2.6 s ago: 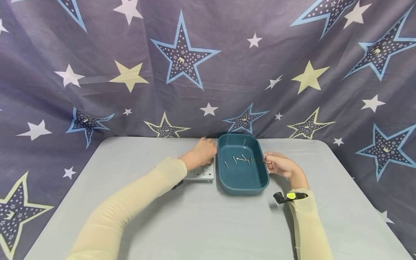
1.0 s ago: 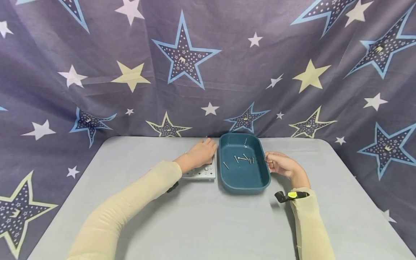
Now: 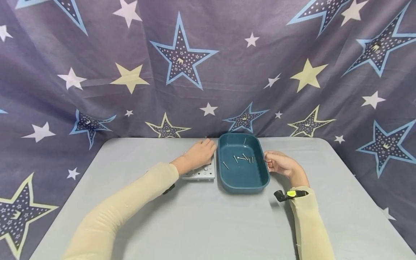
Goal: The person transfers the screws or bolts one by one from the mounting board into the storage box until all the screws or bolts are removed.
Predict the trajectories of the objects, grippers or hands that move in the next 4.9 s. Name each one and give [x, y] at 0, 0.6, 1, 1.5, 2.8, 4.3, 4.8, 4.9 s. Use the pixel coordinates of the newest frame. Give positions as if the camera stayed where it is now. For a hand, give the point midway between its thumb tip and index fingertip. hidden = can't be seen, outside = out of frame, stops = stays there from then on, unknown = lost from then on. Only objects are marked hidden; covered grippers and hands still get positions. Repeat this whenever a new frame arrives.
left hand: [208, 151] [207, 152] [206, 152] [206, 151] [203, 147] [212, 146] stops

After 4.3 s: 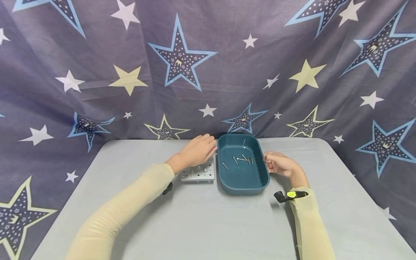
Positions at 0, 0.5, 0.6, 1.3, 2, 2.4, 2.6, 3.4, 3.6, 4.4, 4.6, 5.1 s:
small silver screw: hidden [217, 153] [219, 151] [225, 147] [233, 149] [235, 151] [236, 154] [234, 156] [233, 158] [232, 161] [232, 161] hidden
left hand: [211, 147] [212, 146] [213, 145] [220, 142] [226, 145] [226, 144] [227, 144] [229, 150] [228, 152] [225, 155] [225, 155] [229, 151]

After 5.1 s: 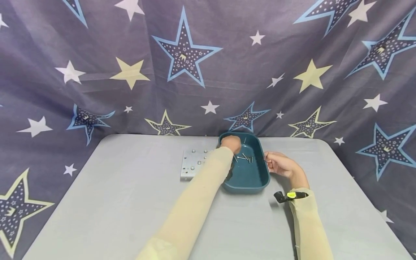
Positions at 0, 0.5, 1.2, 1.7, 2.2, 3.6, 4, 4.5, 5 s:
left hand: [230, 150] [231, 148] [230, 148] [230, 148] [229, 152] [219, 145] [211, 154] [201, 159] [200, 161]

